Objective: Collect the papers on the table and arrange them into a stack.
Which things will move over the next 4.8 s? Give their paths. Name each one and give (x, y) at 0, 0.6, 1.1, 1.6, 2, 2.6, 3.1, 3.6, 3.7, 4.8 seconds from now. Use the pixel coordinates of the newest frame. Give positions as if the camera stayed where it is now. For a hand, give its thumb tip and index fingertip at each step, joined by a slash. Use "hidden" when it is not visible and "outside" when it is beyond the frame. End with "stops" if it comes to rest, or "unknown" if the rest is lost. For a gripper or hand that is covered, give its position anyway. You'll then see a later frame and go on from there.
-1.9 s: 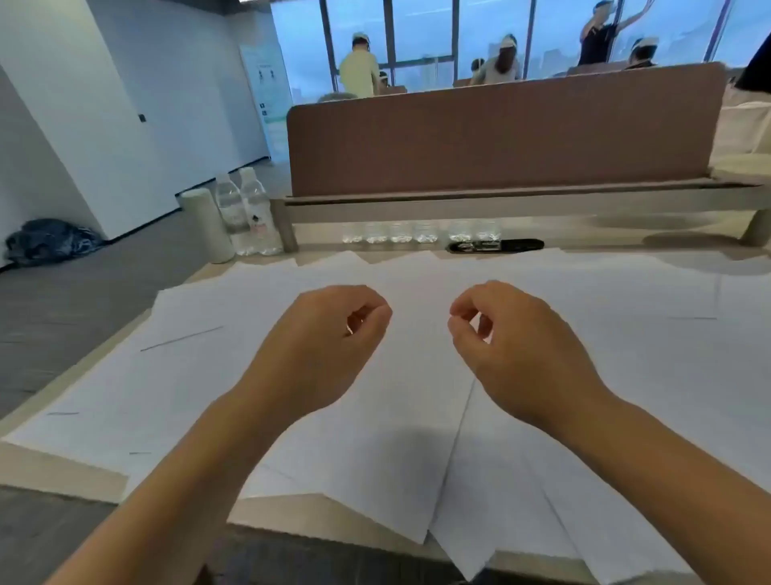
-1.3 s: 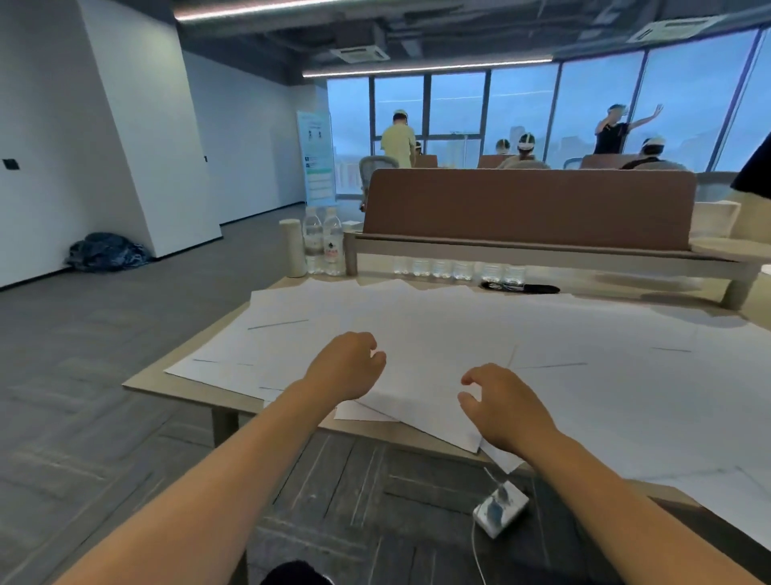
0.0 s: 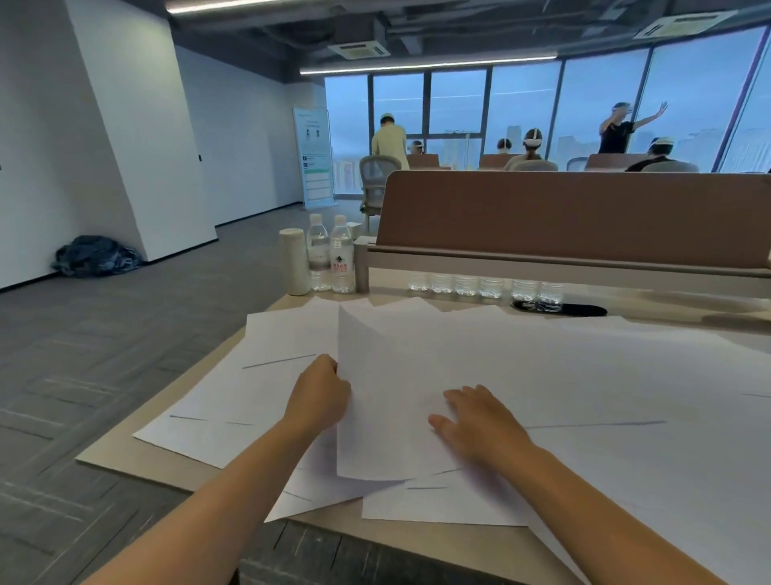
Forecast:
stack of white paper sheets: (404, 396) (382, 400) (392, 395) (404, 405) (404, 409) (403, 417) (406, 417) (413, 429) (411, 431) (406, 426)
left hand: (342, 378)/(343, 379) (331, 388)/(334, 383) (340, 376)/(347, 367) (348, 380)/(354, 371) (347, 396)/(354, 390) (347, 400)/(350, 402) (351, 402)/(358, 400) (355, 390)/(349, 391) (361, 396)/(356, 394) (348, 390)/(351, 385)
right hand: (431, 413)/(446, 391) (418, 394)/(437, 378) (444, 381)/(474, 380) (456, 394)/(489, 402) (460, 404)/(490, 407) (438, 413)/(470, 407) (441, 413)/(469, 406) (451, 412)/(469, 401) (454, 414)/(471, 403) (454, 396)/(471, 374)

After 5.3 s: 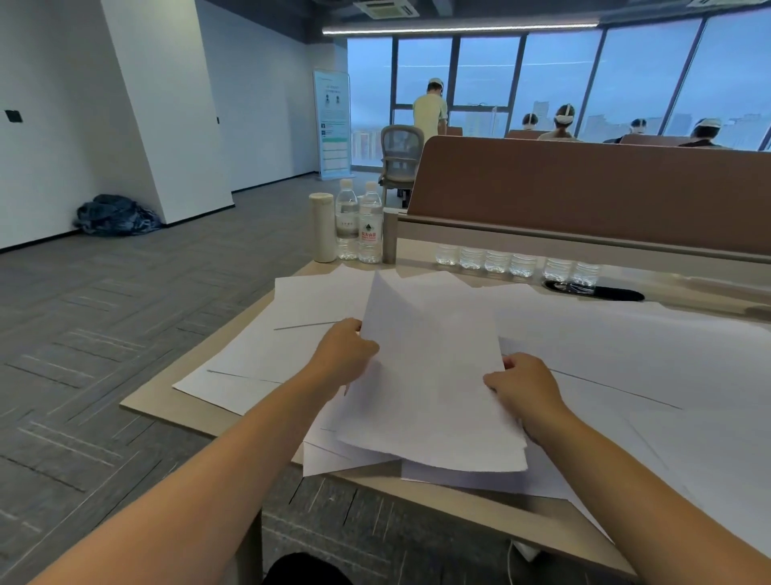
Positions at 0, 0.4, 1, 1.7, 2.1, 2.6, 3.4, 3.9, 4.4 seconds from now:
stack of white paper sheets: (431, 380) (411, 397) (393, 378) (395, 385) (403, 389) (423, 406) (435, 401) stops
left hand: (371, 343)/(374, 334) (332, 349)/(335, 347) (335, 357)/(343, 339) (332, 365)/(339, 358) (347, 364)/(353, 355) (363, 377)/(370, 369) (375, 379)/(381, 372) (374, 376)/(378, 365) (381, 371)/(388, 369)
right hand: (490, 380)/(494, 389) (486, 375)/(478, 379) (452, 369)/(461, 385) (441, 360)/(472, 356) (459, 368)/(492, 362) (471, 374)/(500, 373) (487, 376)/(509, 364) (477, 380)/(497, 360) (478, 380)/(495, 362)

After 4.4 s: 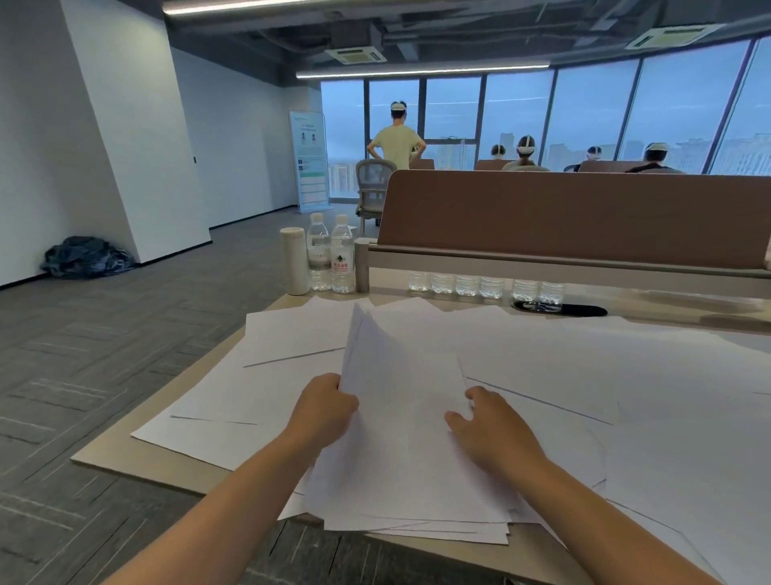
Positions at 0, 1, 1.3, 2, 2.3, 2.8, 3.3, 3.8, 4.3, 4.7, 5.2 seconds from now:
stack of white paper sheets: (404, 432) (396, 421) (398, 425) (413, 407) (416, 410) (424, 413) (416, 398) (386, 354) (391, 296) (392, 334) (386, 334)
left hand: (350, 403)/(358, 400) (339, 403)/(338, 393) (340, 403)/(345, 399) (360, 391)/(360, 384) (364, 399)/(363, 389) (373, 401)/(370, 391) (363, 385)/(366, 356) (332, 344)/(345, 315) (327, 313)/(340, 283) (353, 336)/(350, 330) (336, 356)/(345, 341)
right hand: (448, 405)/(466, 386) (436, 396)/(461, 382) (448, 400)/(477, 394) (485, 375)/(505, 381) (483, 382)/(498, 382) (490, 385)/(509, 385) (478, 388)/(495, 377) (445, 359)/(446, 369) (442, 313)/(444, 298) (423, 353)/(427, 348) (418, 364)/(416, 366)

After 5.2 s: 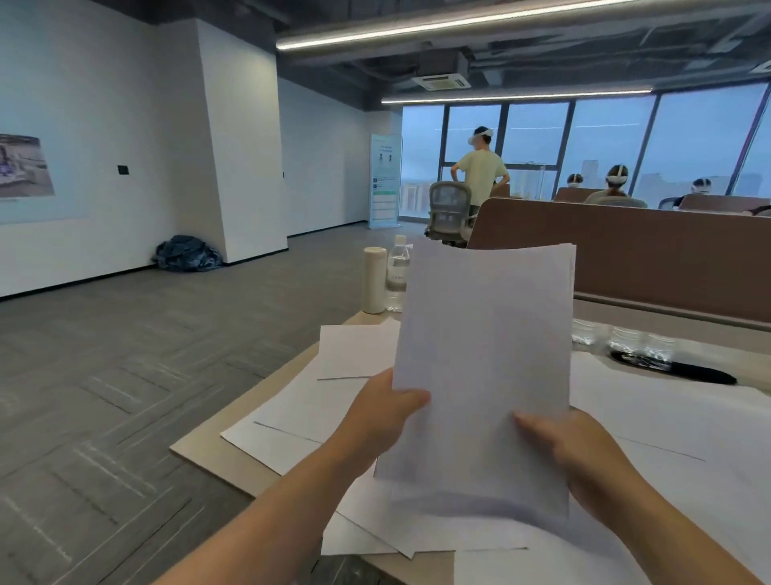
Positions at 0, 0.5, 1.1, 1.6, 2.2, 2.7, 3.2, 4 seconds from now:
stack of white paper sheets: (479, 376) (426, 384) (426, 398) (428, 393) (380, 395) (375, 402) (383, 417) (390, 439)
left hand: (426, 393)/(435, 377) (364, 364)/(359, 384) (356, 394)/(356, 412) (348, 390)/(355, 403) (306, 385)/(316, 393) (302, 387)/(311, 387) (308, 394)/(308, 398) (316, 413)/(333, 392)
right hand: (513, 415)/(508, 416) (469, 396)/(467, 387) (483, 415)/(478, 411) (478, 423)/(475, 421) (437, 405)/(430, 406) (431, 406)/(421, 402) (459, 423)/(448, 416) (453, 436)/(446, 425)

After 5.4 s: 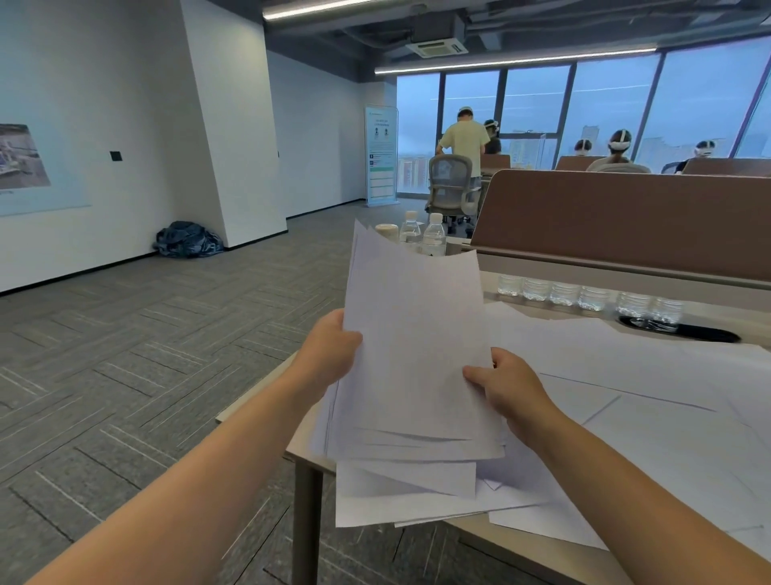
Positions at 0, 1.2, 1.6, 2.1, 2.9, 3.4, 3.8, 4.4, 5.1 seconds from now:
stack of white paper sheets: (416, 356) (401, 286) (427, 263) (440, 308) (433, 325) (435, 329) (440, 308) (516, 395) (494, 396)
left hand: (355, 337)/(371, 319) (342, 289)/(353, 267) (375, 289)/(381, 270) (386, 310)/(391, 295) (390, 293)/(383, 289) (405, 342)/(400, 319) (401, 321)/(402, 312) (415, 371)/(418, 368) (408, 371)/(405, 359)
right hand: (467, 368)/(462, 362) (454, 313)/(456, 310) (486, 301)/(477, 293) (477, 310)/(506, 289) (480, 318)/(471, 312) (465, 357)/(466, 350) (483, 337)/(484, 333) (580, 404)/(572, 397) (560, 394)/(550, 391)

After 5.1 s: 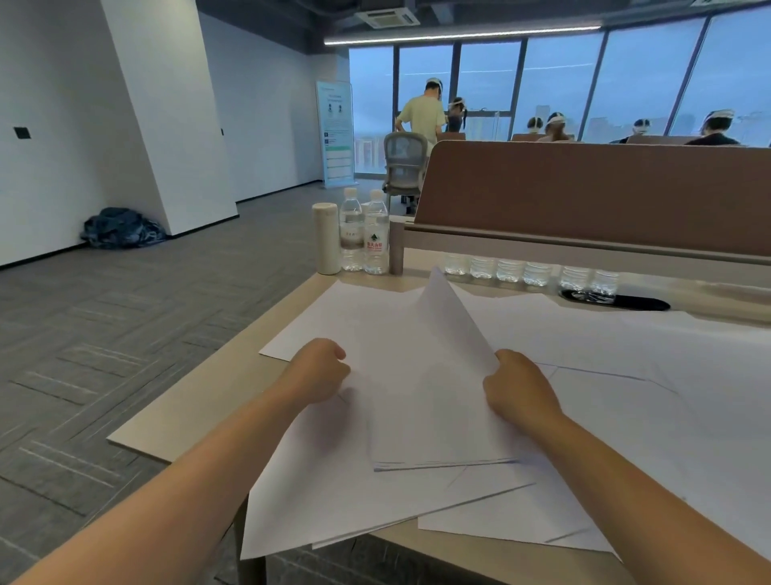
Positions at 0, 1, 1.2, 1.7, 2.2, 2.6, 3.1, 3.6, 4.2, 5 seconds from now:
stack of white paper sheets: (434, 384) (431, 384) (432, 385) (433, 380) (420, 385) (370, 401) (358, 422) (354, 437) (314, 392) (376, 256)
left hand: (341, 363)/(340, 351) (338, 358)/(347, 355) (346, 360)/(353, 359) (346, 370)/(356, 369) (283, 392)/(299, 375) (283, 394)/(281, 406) (283, 420)/(283, 421) (292, 422)/(290, 421) (250, 353)/(271, 327) (290, 314)/(308, 271)
right hand: (499, 377)/(490, 374) (496, 379)/(487, 374) (497, 379)/(487, 375) (495, 380)/(489, 371) (480, 416)/(478, 407) (435, 436)/(434, 429) (420, 422)/(413, 417) (415, 436)/(399, 426) (391, 389)/(387, 397) (440, 303)/(433, 281)

